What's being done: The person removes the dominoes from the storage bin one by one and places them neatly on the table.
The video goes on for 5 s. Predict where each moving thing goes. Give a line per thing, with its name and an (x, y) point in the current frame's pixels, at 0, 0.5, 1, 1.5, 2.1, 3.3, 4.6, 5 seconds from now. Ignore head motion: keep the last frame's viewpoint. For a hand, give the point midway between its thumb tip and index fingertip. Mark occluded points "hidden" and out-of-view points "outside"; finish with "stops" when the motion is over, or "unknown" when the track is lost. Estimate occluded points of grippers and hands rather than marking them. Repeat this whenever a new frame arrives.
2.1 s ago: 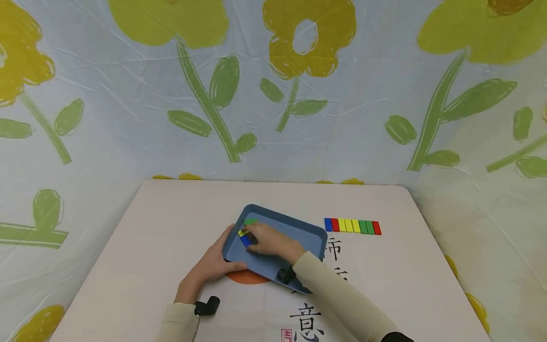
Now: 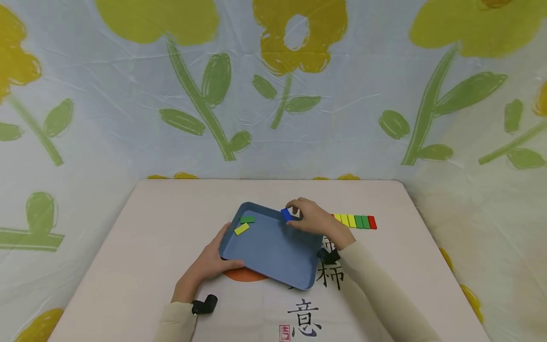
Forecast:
blue domino: (286, 215) (327, 212) (360, 218) (377, 219) (379, 222) stops
right hand: (287, 218) (329, 215) (362, 222) (379, 223) (382, 225) (309, 210) (246, 233) (238, 235)

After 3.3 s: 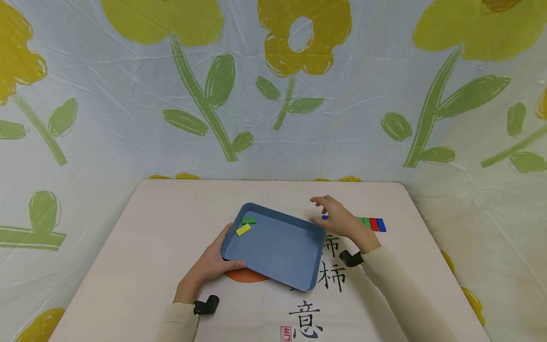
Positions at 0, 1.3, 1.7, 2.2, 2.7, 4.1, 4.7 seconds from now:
yellow domino: (244, 229) (244, 229) (238, 232) (238, 235) (242, 236) (262, 227) (313, 217)
right hand: (311, 211) (248, 233) (239, 236) (238, 236) (247, 239) (261, 229) (312, 219)

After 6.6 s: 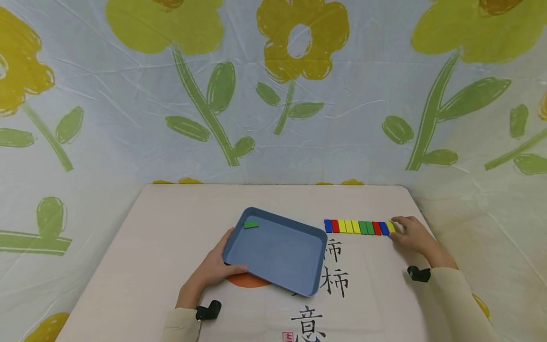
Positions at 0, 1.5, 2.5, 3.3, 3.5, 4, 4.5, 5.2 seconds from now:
green domino: (251, 224) (251, 224) (249, 228) (248, 230) (248, 230) (250, 229) (258, 227) (305, 217)
right hand: (393, 230) (260, 227) (250, 230) (246, 232) (246, 232) (249, 231) (257, 229) (304, 218)

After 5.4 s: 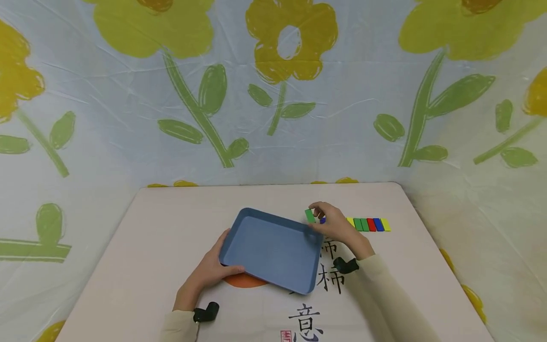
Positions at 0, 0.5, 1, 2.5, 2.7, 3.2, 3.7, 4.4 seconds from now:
green domino: (310, 217) (339, 221) (366, 225) (390, 223) stops
right hand: (310, 218) (340, 223) (367, 227) (393, 227) stops

